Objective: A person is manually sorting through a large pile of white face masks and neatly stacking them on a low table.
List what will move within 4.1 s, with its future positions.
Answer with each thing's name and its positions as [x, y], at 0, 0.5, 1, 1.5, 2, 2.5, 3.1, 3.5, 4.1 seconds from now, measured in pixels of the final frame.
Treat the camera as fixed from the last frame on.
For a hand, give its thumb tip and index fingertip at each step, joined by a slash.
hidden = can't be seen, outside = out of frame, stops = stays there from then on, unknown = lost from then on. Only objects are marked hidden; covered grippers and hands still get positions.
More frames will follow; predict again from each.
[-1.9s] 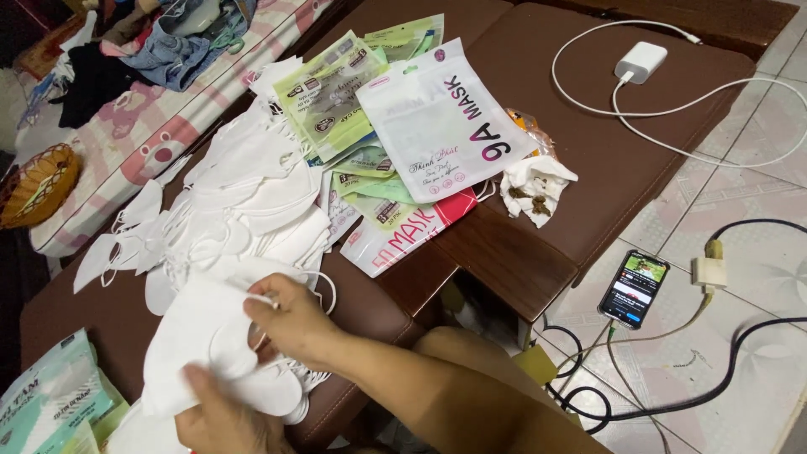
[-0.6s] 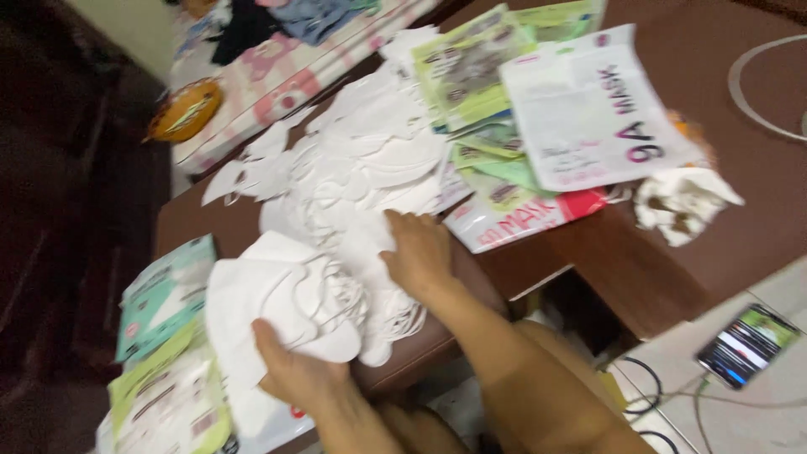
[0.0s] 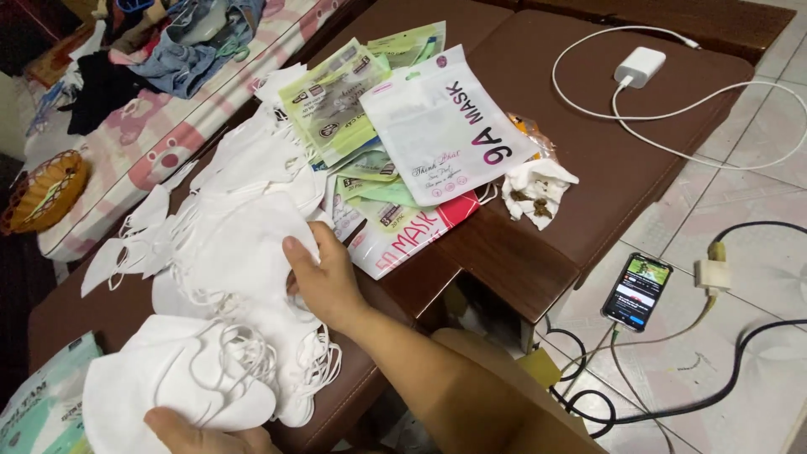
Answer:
stack of white face masks: [177, 385] [219, 357] [188, 361] [194, 355] [196, 355] [244, 356] [200, 369] [170, 398] [172, 376]
white face mask: [252, 246] [214, 319] hidden hidden hidden hidden hidden hidden hidden
white face mask: hidden hidden [262, 308] [260, 298] [253, 259] [242, 329] hidden hidden hidden
white face mask: hidden hidden hidden hidden hidden hidden [302, 304] [258, 317] [262, 301]
left hand: [152, 420]/[160, 356] [207, 369]/[228, 354] [172, 396]/[162, 360] [178, 391]/[170, 349] [183, 381]/[196, 367] [183, 374]/[214, 350] [174, 387]/[142, 397] [137, 440]/[142, 421] [144, 421]/[114, 397]
right hand: [288, 246]/[286, 237] [249, 305]/[248, 305] [274, 326]/[277, 298] [270, 295]/[268, 283] [295, 233]/[295, 242] [274, 288]/[279, 292] [304, 259]/[306, 250] [277, 338]/[270, 288] [285, 290]/[284, 268]

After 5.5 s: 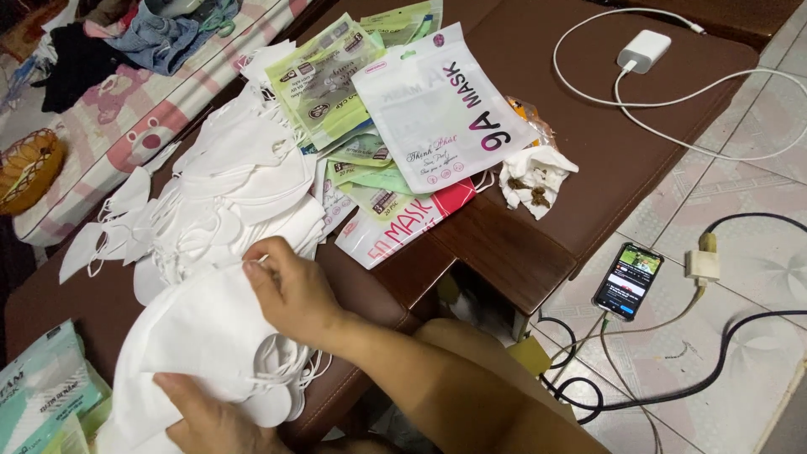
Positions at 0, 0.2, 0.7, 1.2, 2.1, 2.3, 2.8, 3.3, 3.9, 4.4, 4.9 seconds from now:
stack of white face masks: [202, 359] [208, 353] [143, 396] [164, 377] [181, 359] [151, 379] [156, 384] [194, 368] [147, 391] [134, 406] [148, 389]
left hand: [158, 385]/[192, 353] [197, 367]/[185, 345] [122, 434]/[114, 424] [150, 404]/[112, 405] [173, 382]/[137, 375] [137, 411]/[112, 412] [137, 419]/[149, 397] [169, 371]/[170, 372] [129, 424]/[126, 418] [114, 451]/[138, 425] [134, 431]/[116, 429]
right hand: [250, 270]/[251, 257] [249, 278]/[250, 265] [271, 305]/[271, 254] [290, 295]/[272, 246] [248, 283]/[248, 275] [267, 302]/[268, 261] [278, 280]/[277, 270] [290, 243]/[289, 239] [261, 292]/[263, 283] [271, 337]/[259, 288] [276, 333]/[256, 286]

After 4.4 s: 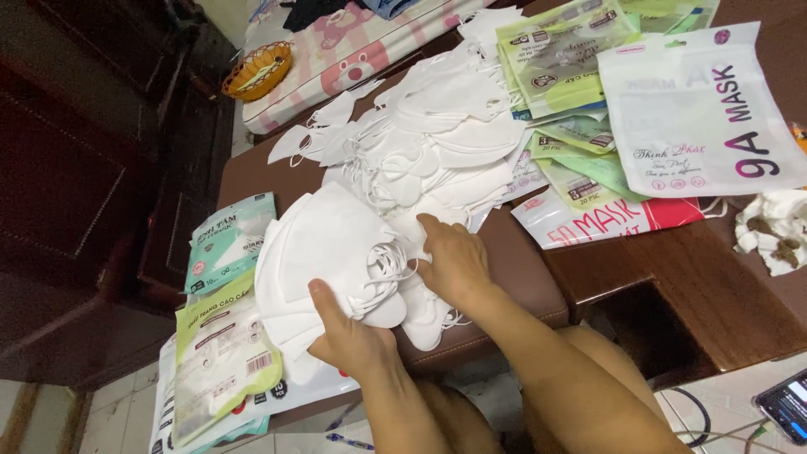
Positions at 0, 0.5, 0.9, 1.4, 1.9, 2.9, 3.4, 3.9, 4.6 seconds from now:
stack of white face masks: [328, 265] [335, 259] [355, 250] [375, 269] [382, 264] [392, 271] [348, 259] [344, 249] [344, 252]
white face mask: [414, 233] [410, 234] [418, 213] [379, 230] [377, 226] [383, 237] hidden hidden hidden
white face mask: hidden hidden hidden hidden hidden hidden [429, 232] [403, 222] [414, 227]
left hand: [312, 289]/[323, 281] [324, 283]/[305, 278] [353, 262]/[279, 274] [367, 253]/[295, 262] [380, 255]/[321, 252] [384, 258]/[377, 254] [334, 270]/[324, 268] [334, 269]/[322, 254] [339, 271]/[328, 254]
right hand: [417, 265]/[422, 220] [421, 263]/[420, 217] [435, 225]/[435, 202] [418, 236]/[421, 224] [416, 225]/[419, 218] [432, 221]/[434, 215] [432, 230]/[442, 208] [413, 258]/[415, 220] [430, 220]/[437, 216]

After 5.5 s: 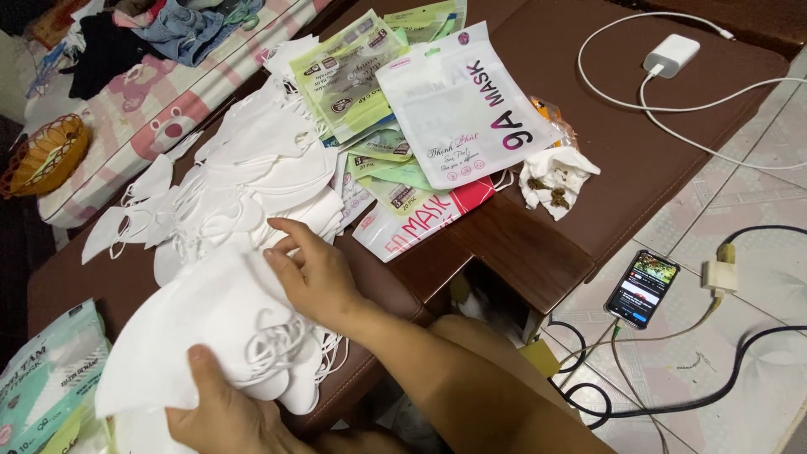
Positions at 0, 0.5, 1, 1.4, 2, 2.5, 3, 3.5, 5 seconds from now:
stack of white face masks: [195, 340] [190, 339] [182, 348] [234, 342] [181, 353] [213, 346] [193, 344] [213, 336] [180, 368]
white face mask: hidden [264, 276] [279, 231] [243, 309] [211, 326] hidden hidden hidden hidden
white face mask: hidden hidden hidden hidden [298, 293] [291, 269] [267, 237] [252, 289] hidden
left hand: [196, 359]/[175, 349] [182, 365]/[159, 353] [183, 366]/[178, 387] [212, 349]/[217, 339] [203, 359]/[178, 364] [199, 362]/[175, 364] [193, 370]/[144, 371] [187, 362]/[218, 331] [163, 391]/[156, 399]
right hand: [273, 259]/[274, 224] [287, 295]/[267, 257] [325, 208]/[329, 191] [278, 258]/[280, 250] [304, 248]/[304, 238] [323, 293]/[295, 247] [298, 229]/[298, 221] [268, 281]/[279, 281] [299, 306]/[300, 257]

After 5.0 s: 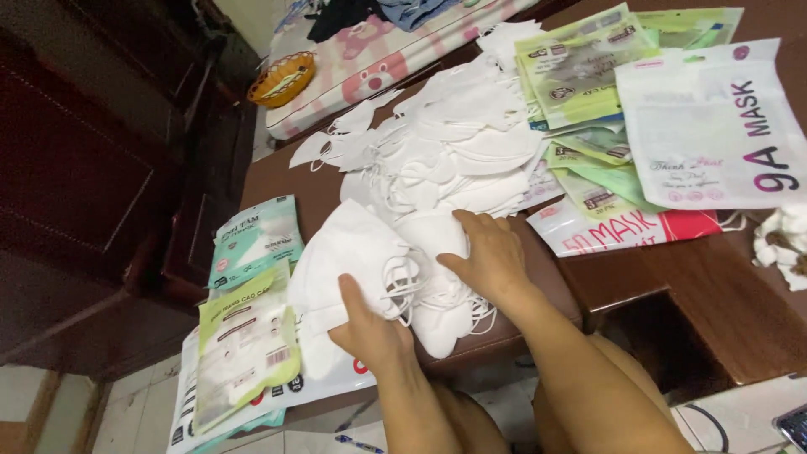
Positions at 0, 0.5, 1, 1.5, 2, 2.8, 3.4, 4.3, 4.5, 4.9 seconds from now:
stack of white face masks: [353, 267] [355, 269] [355, 271] [354, 272] [387, 266] [357, 251] [349, 255] [357, 254] [358, 253] [350, 257]
white face mask: [431, 242] [434, 237] [430, 242] [451, 206] [399, 240] hidden hidden hidden hidden hidden
white face mask: hidden hidden hidden hidden hidden [415, 231] [428, 192] hidden hidden hidden
white face mask: hidden hidden hidden hidden hidden hidden hidden [422, 225] [420, 224] [440, 196]
left hand: [342, 278]/[329, 284] [347, 282]/[350, 274] [348, 287]/[344, 274] [352, 284]/[349, 276] [383, 270]/[381, 269] [359, 268]/[341, 254] [346, 272]/[345, 265] [360, 268]/[356, 260] [361, 267]/[358, 261] [356, 273]/[349, 261]
right hand: [446, 259]/[459, 217] [459, 233]/[459, 216] [444, 262]/[450, 230] [495, 203]/[494, 192] [457, 218]/[455, 217] [424, 259]/[430, 222] [468, 195]/[472, 190] [426, 249]/[435, 208] [429, 240]/[429, 201] [476, 194]/[479, 185]

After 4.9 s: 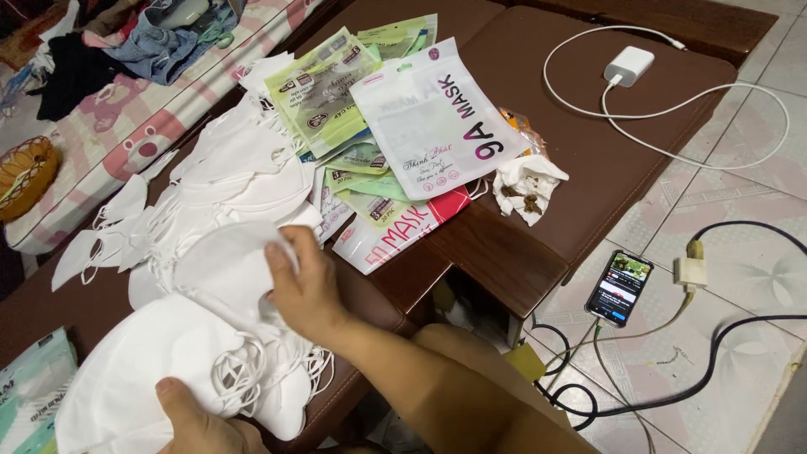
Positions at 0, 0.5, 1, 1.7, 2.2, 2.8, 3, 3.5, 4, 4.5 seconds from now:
stack of white face masks: [154, 376] [169, 364] [159, 379] [182, 359] [187, 358] [203, 357] [222, 357] [183, 370] [196, 366] [194, 365]
white face mask: [233, 267] [182, 334] hidden hidden hidden hidden hidden hidden hidden hidden
white face mask: hidden hidden [248, 303] [240, 287] [241, 287] [266, 297] [233, 339] hidden hidden hidden
left hand: [165, 393]/[159, 378] [140, 399]/[191, 371] [169, 396]/[58, 446] [197, 412]/[202, 381] [199, 408]/[194, 384] [193, 373]/[192, 357] [206, 372]/[209, 355] [144, 417]/[150, 395] [157, 403]/[162, 388] [156, 402]/[163, 385]
right hand: [272, 252]/[277, 238] [234, 307]/[239, 292] [262, 302]/[269, 269] [264, 275]/[269, 264] [258, 264]/[252, 255] [292, 239]/[287, 234] [251, 290]/[249, 284] [274, 302]/[276, 260] [284, 288]/[287, 284] [291, 317]/[281, 304]

